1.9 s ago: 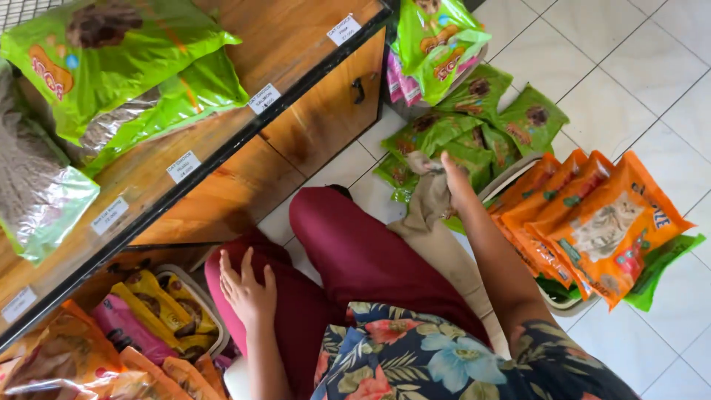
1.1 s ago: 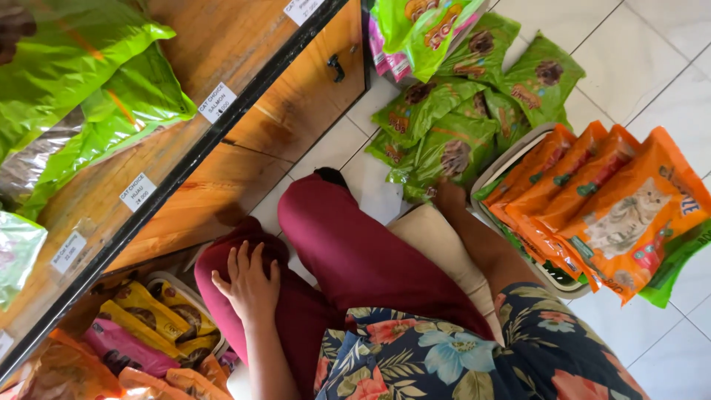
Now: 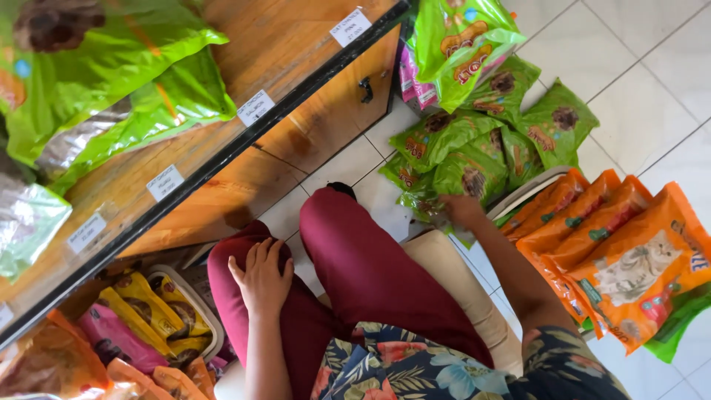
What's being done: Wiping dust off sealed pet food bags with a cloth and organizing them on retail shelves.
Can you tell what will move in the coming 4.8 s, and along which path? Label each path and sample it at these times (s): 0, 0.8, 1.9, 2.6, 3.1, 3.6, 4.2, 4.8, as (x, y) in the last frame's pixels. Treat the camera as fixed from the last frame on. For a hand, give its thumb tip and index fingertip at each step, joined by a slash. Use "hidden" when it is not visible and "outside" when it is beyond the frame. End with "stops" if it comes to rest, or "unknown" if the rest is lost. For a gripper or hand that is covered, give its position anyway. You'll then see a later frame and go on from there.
grey-beige cloth: hidden (539, 257) (399, 268) (398, 274) (377, 282) (383, 261) (285, 231) (307, 243)
green Bolt pet food bag with clear back: (439, 217) (478, 233) (293, 309) (288, 308) (287, 305) (284, 297) (285, 305) (278, 302)
left hand: (288, 261)/(277, 242) (318, 253)/(301, 228) (246, 369)/(238, 334) (237, 370)/(234, 334) (233, 368)/(235, 331) (240, 356)/(189, 353) (324, 273)/(294, 247) (322, 270)/(293, 247)
right hand: (444, 208)/(438, 198) (513, 194)/(500, 185) (383, 245)/(376, 241) (371, 257)/(370, 252) (351, 266)/(358, 267) (356, 237)/(361, 239) (307, 240)/(300, 222) (333, 262)/(320, 249)

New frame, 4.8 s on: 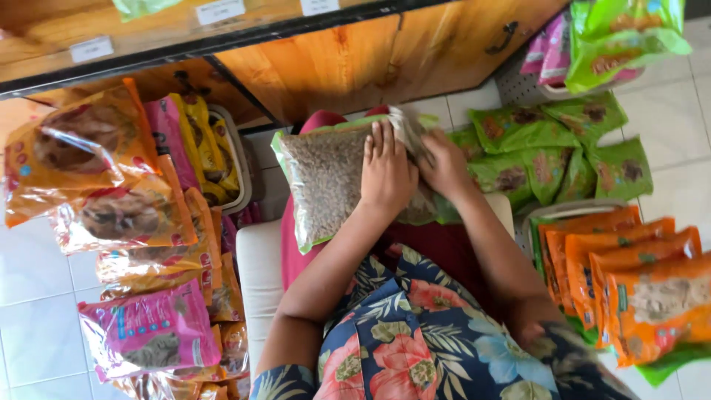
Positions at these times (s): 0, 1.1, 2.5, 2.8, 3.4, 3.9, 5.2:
grey-beige cloth: (409, 133) (424, 179) (307, 183) (317, 253) (335, 244) (317, 207) (430, 74)
green Bolt pet food bag with clear back: (350, 178) (358, 179) (378, 182) (371, 181) (375, 170) stops
left hand: (409, 165)/(394, 131) (433, 197)/(417, 150) (320, 200)/(308, 172) (325, 280)/(331, 257) (348, 278)/(353, 244) (314, 205)/(294, 182) (277, 178)/(285, 189)
right hand: (422, 162)/(419, 144) (454, 190)/(443, 146) (368, 155)/(363, 129) (370, 161)/(359, 136) (346, 181)/(333, 153) (348, 189)/(343, 184) (450, 100)/(449, 94)

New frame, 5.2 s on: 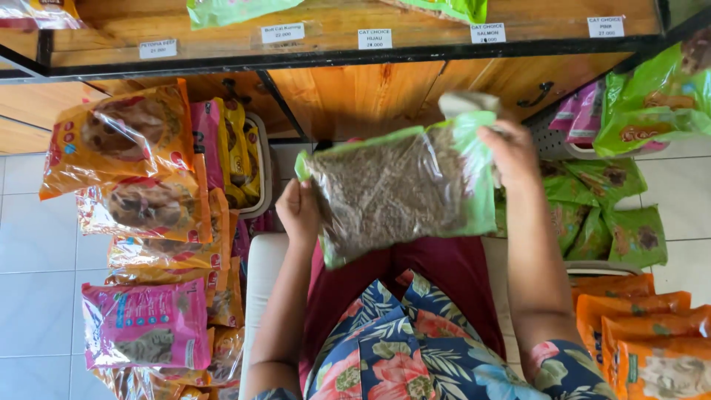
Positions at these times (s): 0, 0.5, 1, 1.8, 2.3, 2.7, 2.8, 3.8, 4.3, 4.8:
grey-beige cloth: (467, 106) (522, 170) (432, 143) (372, 185) (357, 177) (286, 120) (327, 131) (345, 174) (337, 155) (374, 209)
left hand: (304, 183)/(310, 195) (305, 234)/(322, 233) (375, 205)/(358, 176) (358, 213)/(339, 190) (378, 205)/(366, 181) (314, 135)/(302, 133) (333, 161)/(320, 142) (353, 214)/(346, 203) (360, 162)/(346, 149) (375, 237)/(382, 193)
right hand: (483, 133)/(482, 127) (521, 195)/(525, 184) (436, 175)/(440, 166) (384, 193)/(389, 183) (402, 176)/(381, 167) (388, 159)/(382, 139) (389, 162)/(382, 142) (386, 157)/(378, 141) (387, 156)/(381, 141) (386, 218)/(383, 188)

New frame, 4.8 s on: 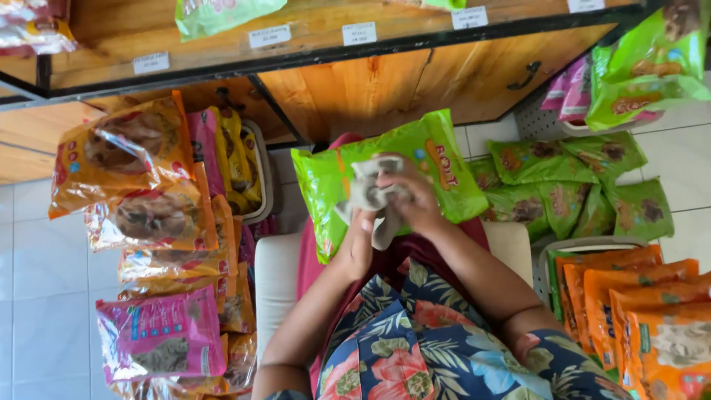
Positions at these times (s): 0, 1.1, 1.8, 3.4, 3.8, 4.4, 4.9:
grey-beige cloth: (373, 198) (519, 261) (498, 270) hidden (591, 270) outside outside
green Bolt pet food bag with clear back: (387, 178) (435, 168) outside outside stops
left hand: (374, 223)/(380, 181) (399, 177)/(401, 167) outside (603, 62)/(606, 57) (659, 77)/(672, 76) outside outside
right hand: (386, 208)/(382, 178) (518, 272)/(529, 259) (509, 270)/(512, 264) unknown

